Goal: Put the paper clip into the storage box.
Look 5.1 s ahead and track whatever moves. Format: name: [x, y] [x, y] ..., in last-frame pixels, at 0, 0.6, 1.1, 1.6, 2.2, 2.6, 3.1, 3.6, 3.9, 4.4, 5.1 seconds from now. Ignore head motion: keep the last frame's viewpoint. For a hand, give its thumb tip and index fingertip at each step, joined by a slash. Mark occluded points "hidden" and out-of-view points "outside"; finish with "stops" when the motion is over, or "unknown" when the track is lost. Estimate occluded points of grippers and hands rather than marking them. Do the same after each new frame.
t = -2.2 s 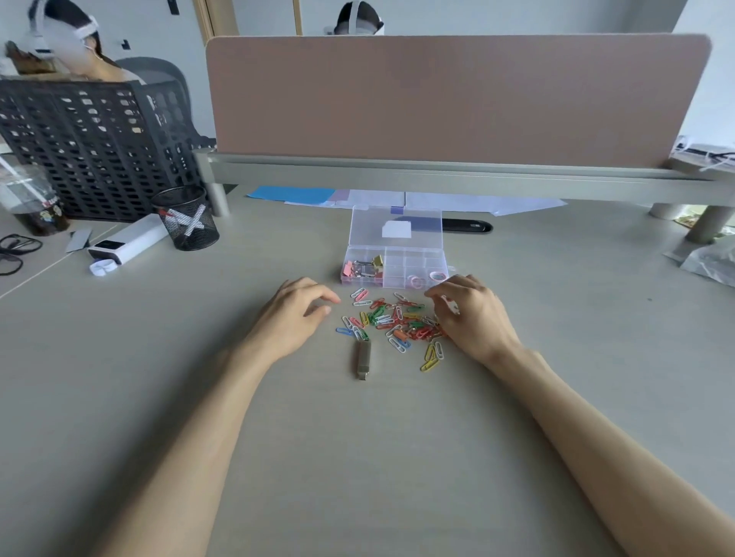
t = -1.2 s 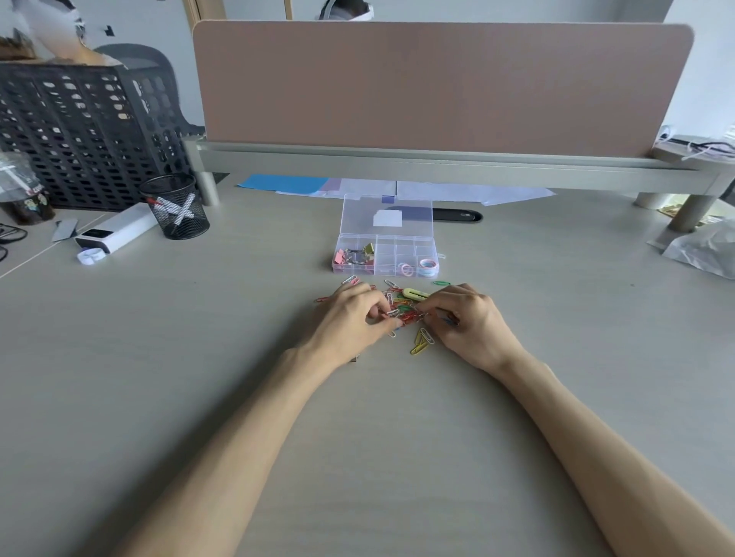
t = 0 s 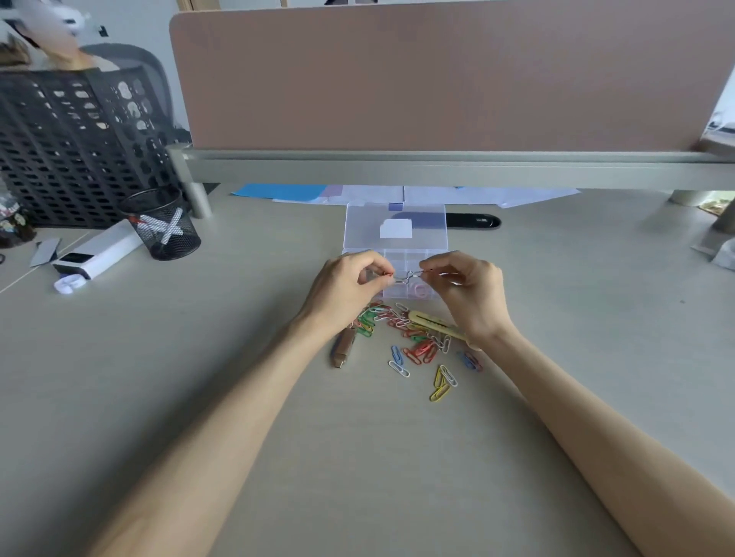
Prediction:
brown USB flash drive: [343, 347] [343, 347] [343, 347] [343, 347] [343, 347] [343, 347] [343, 347] [343, 347] [343, 347] [350, 315] [358, 272]
small copper binder clip: [397, 280] [395, 280] [382, 278] [382, 283] [373, 284] [373, 284] [371, 285] [369, 285] [369, 285] hidden hidden
small copper binder clip: [415, 274] [409, 265] [404, 268] [392, 275] [383, 285] [384, 284] [384, 282] [385, 289] stops
left hand: [392, 279]/[392, 275] [388, 275]/[390, 274] [382, 278]/[391, 279] [362, 265]/[378, 277] [357, 262]/[376, 274] [360, 264]/[378, 274] [359, 266]/[381, 275] [358, 268]/[382, 277] [352, 267]/[377, 271] [362, 343]/[332, 335] [351, 284]/[350, 282]
right hand: [430, 275]/[422, 268] [423, 265]/[417, 260] [412, 270]/[408, 264] [398, 280]/[396, 273] [392, 284]/[387, 285] [406, 282]/[384, 282] [398, 275]/[392, 273] [427, 275]/[392, 275] [432, 275]/[397, 275] [472, 316]/[438, 310] [447, 307]/[422, 305]

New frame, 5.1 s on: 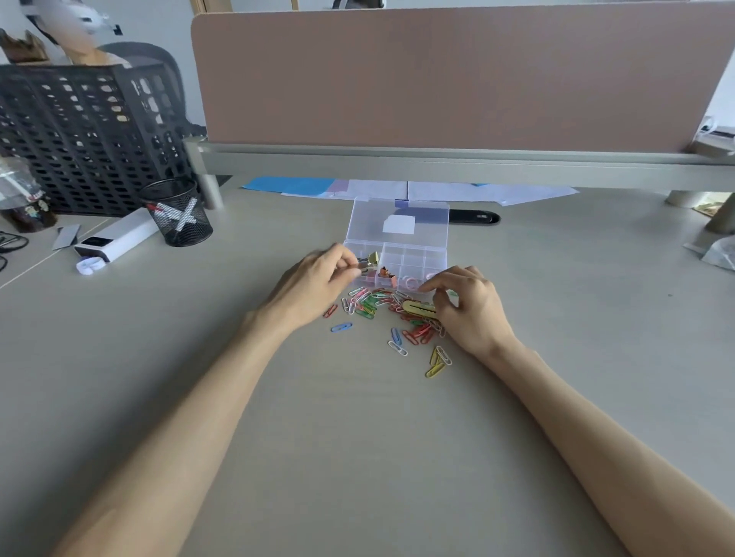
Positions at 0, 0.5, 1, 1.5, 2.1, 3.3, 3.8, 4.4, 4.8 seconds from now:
brown USB flash drive: [362, 263] [365, 234] [376, 248] hidden hidden hidden hidden hidden hidden
yellow utility knife: [421, 309] [421, 309] [421, 309] [421, 309] [417, 309] [402, 242] [411, 253] [412, 259] [411, 263]
left hand: [354, 269]/[354, 268] [354, 226]/[361, 240] [369, 235]/[377, 243] [362, 246]/[363, 246] [373, 276]/[386, 276] [392, 240]/[394, 240] [382, 241]/[389, 247] [384, 245]/[395, 251] [381, 246]/[398, 251]
right hand: [445, 293]/[421, 291] [438, 288]/[414, 282] [453, 299]/[427, 285] [453, 294]/[423, 281] [426, 307]/[423, 303] [423, 243]/[408, 237] [447, 248]/[433, 241] [474, 264]/[440, 242] [466, 262]/[434, 251]

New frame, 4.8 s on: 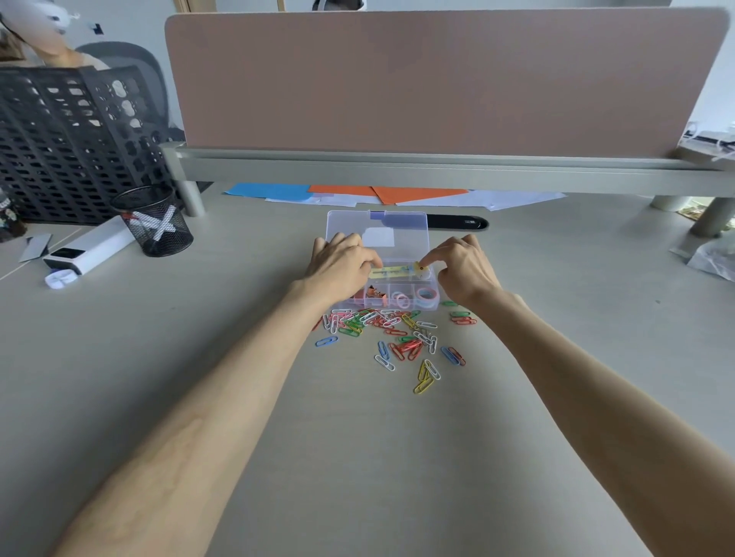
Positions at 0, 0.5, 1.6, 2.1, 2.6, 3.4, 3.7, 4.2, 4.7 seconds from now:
bunch of colored paper clips: hidden hidden hidden hidden hidden [383, 317] [385, 316] [394, 286] [404, 263]
left hand: [368, 254]/[385, 259] [288, 302]/[307, 297] [332, 327]/[348, 317] [347, 330]/[352, 314] [361, 337]/[357, 312] [370, 321]/[367, 318] [369, 316]/[366, 319] [375, 284]/[375, 289] [392, 259]/[387, 266]
right hand: [455, 270]/[421, 259] [485, 302]/[459, 297] [446, 328]/[425, 321] [409, 334]/[390, 320] [400, 369]/[382, 321] [396, 318]/[397, 314] [399, 313]/[400, 312] [413, 285]/[415, 293] [419, 257]/[424, 265]

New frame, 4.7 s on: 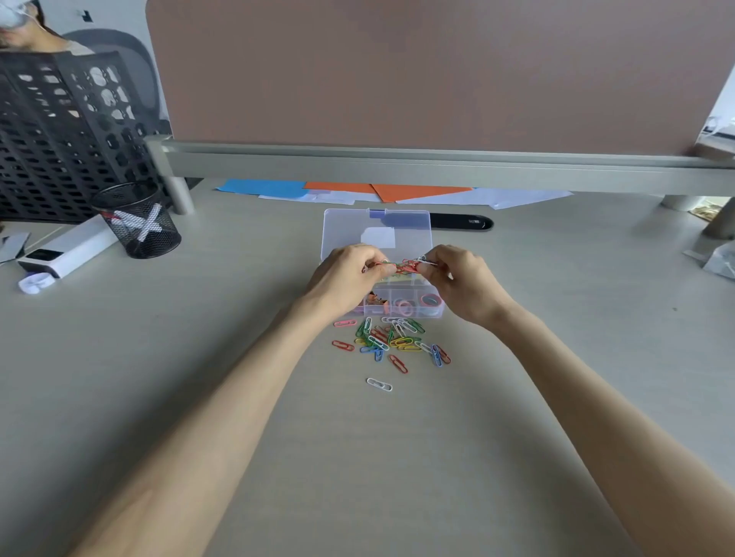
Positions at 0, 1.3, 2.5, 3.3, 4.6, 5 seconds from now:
bunch of colored paper clips: [407, 268] [400, 280] [395, 294] [395, 294] hidden hidden
left hand: [393, 264]/[388, 270] [385, 264]/[387, 271] [332, 328]/[335, 324] [362, 332]/[368, 323] [379, 348]/[376, 329] [376, 335]/[372, 333]
right hand: [423, 262]/[427, 270] [410, 277]/[404, 267] [425, 340]/[408, 328] [414, 330]/[398, 328] [388, 356]/[390, 344] [399, 333]/[399, 337]

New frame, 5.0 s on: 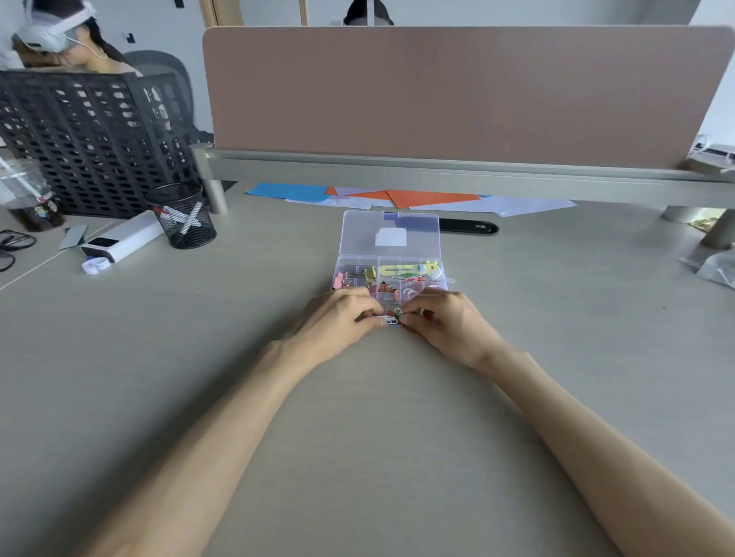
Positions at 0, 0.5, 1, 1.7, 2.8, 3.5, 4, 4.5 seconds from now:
bunch of colored paper clips: [393, 316] [396, 303] [417, 264] [410, 269] [405, 278] [405, 278] hidden hidden
bunch of colored paper clips: hidden hidden [398, 318] [398, 318] [398, 318] [389, 319] [385, 322] [383, 319]
left hand: [387, 317]/[383, 316] [382, 306]/[379, 307] [400, 261]/[400, 264] [403, 268]/[398, 266] [371, 294]/[383, 295] [380, 322]/[381, 300] [383, 326]/[380, 298] [387, 329]/[387, 306]
right hand: [407, 316]/[406, 320] [417, 304]/[412, 303] [438, 261]/[433, 261] [426, 266]/[419, 262] [444, 308]/[428, 303] [406, 324]/[395, 309] [390, 343]/[390, 312] [396, 328]/[388, 318]

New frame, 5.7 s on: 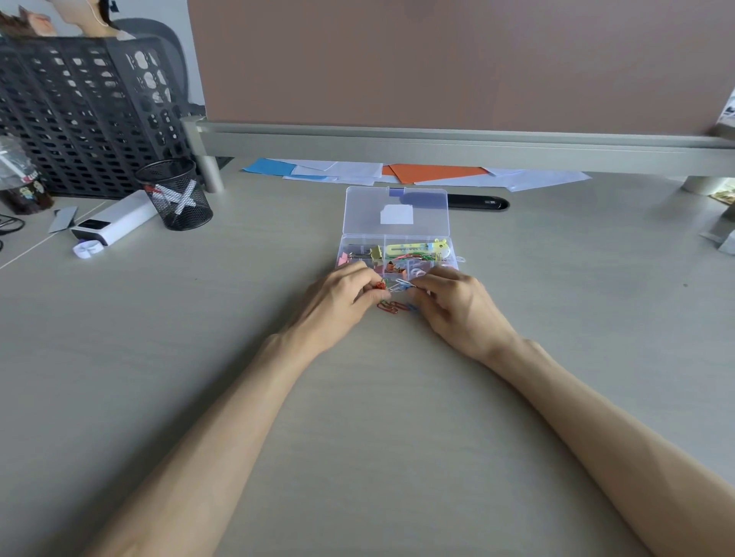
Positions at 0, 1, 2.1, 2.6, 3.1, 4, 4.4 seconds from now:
bunch of colored paper clips: [396, 284] [423, 246] [414, 257] stops
left hand: [389, 289]/[375, 291] [423, 249]/[413, 247] [380, 242]/[404, 249] [373, 270]/[380, 273] [373, 295]/[381, 291] [380, 295]/[380, 295] [376, 301]/[374, 299]
right hand: [419, 288]/[415, 294] [442, 247]/[431, 246] [465, 251]/[438, 257] [434, 282]/[417, 282] [421, 300]/[406, 299] [392, 303]/[398, 303] [399, 303]/[403, 300]

